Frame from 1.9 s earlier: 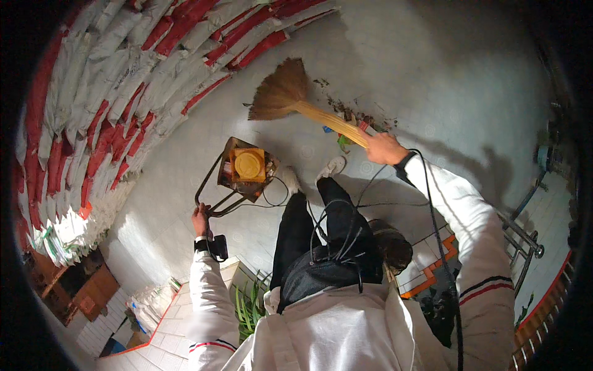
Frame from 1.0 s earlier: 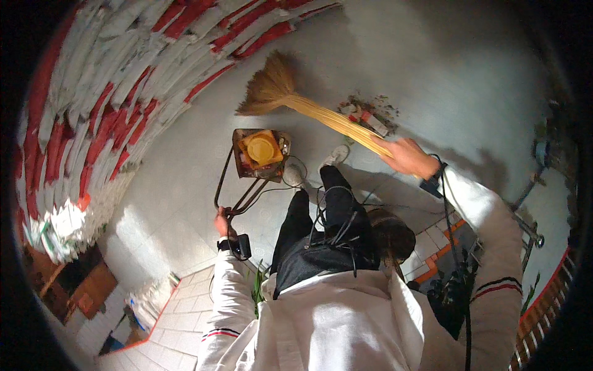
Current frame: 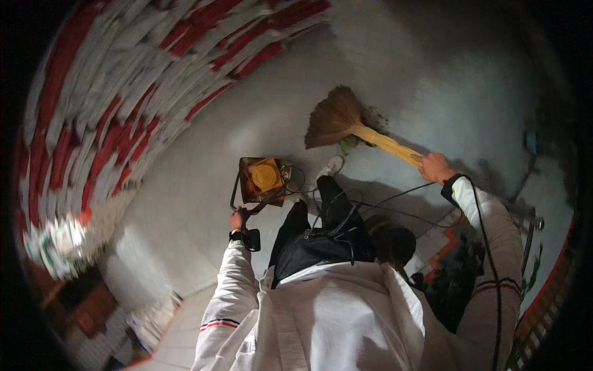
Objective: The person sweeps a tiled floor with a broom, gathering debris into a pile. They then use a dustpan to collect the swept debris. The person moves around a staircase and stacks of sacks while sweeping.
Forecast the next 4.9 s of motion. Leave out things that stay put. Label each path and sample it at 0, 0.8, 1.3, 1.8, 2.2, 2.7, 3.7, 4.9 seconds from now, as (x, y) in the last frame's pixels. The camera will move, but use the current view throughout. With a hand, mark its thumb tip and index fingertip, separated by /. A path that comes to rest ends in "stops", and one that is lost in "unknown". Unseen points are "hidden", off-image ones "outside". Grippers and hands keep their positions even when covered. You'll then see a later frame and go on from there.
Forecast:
straw broom: (357, 129) (422, 191) (409, 186) (399, 181) (348, 171) (354, 175) (387, 194) (382, 173)
long-handled metal dustpan: (262, 182) (297, 155) (306, 139) (316, 133) (317, 138) (304, 136) (302, 132) (299, 134)
pile of wrappers and dry leaves: (363, 130) (363, 130) (363, 130) (363, 130) (345, 141) stops
left hand: (246, 209)/(245, 210) (246, 154)/(246, 161) (286, 133)/(279, 137) (309, 132)/(299, 133) (311, 141)/(305, 138) (300, 138)/(292, 135) (227, 173)/(227, 174) (277, 136)/(270, 132)
right hand: (424, 169)/(417, 156) (409, 234)/(408, 230) (382, 245)/(377, 245) (354, 231)/(356, 234) (306, 246)/(314, 234) (370, 294)/(365, 283) (384, 276)/(381, 272) (339, 241)/(338, 244)

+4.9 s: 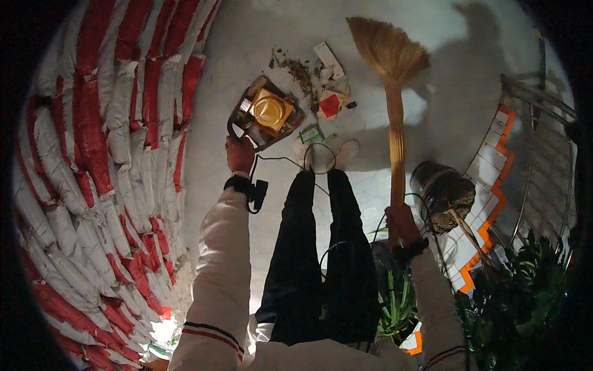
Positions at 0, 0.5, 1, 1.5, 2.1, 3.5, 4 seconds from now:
straw broom: (393, 93) (329, 133) (333, 140) (370, 116) (349, 66) (359, 84) (379, 92)
long-handled metal dustpan: (266, 114) (266, 117) (262, 121) (264, 111) (252, 133) (254, 137) (258, 134)
pile of wrappers and dry leaves: (320, 88) (333, 116) (332, 115) (310, 113) stops
left hand: (244, 136)/(236, 137) (240, 143)/(239, 146) (235, 144)/(236, 145) (218, 171)/(219, 169) (220, 205)/(223, 203) (240, 233)/(238, 224) (244, 234)/(244, 227)
right hand: (389, 208)/(390, 211) (386, 251)/(387, 247) (414, 270)/(416, 258) (450, 275)/(455, 262) (401, 184)/(404, 187) (440, 245)/(440, 245) (435, 254)/(438, 257)

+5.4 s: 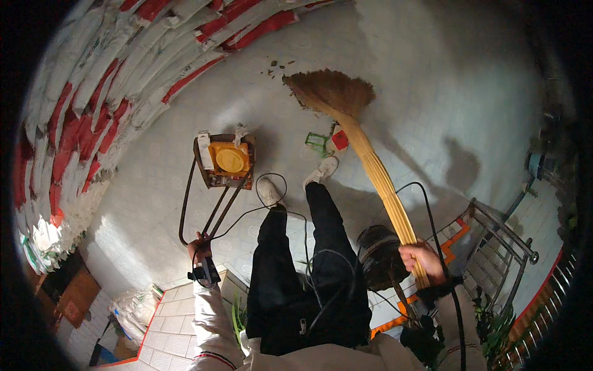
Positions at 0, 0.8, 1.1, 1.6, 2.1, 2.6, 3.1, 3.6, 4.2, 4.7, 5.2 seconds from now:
straw broom: (353, 132) (275, 104) (288, 134) (246, 110) (321, 176) (379, 239) (372, 339) (243, 346) outside outside outside
long-handled metal dustpan: (225, 162) (221, 176) (221, 178) (222, 177) (228, 176) (234, 192) (234, 229) (219, 239) (211, 322) outside outside
pile of wrappers and dry leaves: (331, 138) (331, 138) (331, 138) (331, 138) (337, 149) (323, 237) (323, 237) hidden hidden hidden hidden
left hand: (199, 238)/(199, 240) (213, 247)/(211, 244) (214, 248)/(211, 245) (207, 244)/(208, 245) (192, 231)/(193, 234) (182, 226)/(184, 225) (189, 241)/(190, 239) (191, 251)/(187, 245) (172, 318)/(175, 309) outside outside
right hand: (403, 249)/(412, 253) (340, 158)/(339, 176) (371, 214)/(370, 235) (306, 173)/(309, 188) (360, 265)/(358, 274) (373, 340)/(354, 342) outside outside outside outside outside

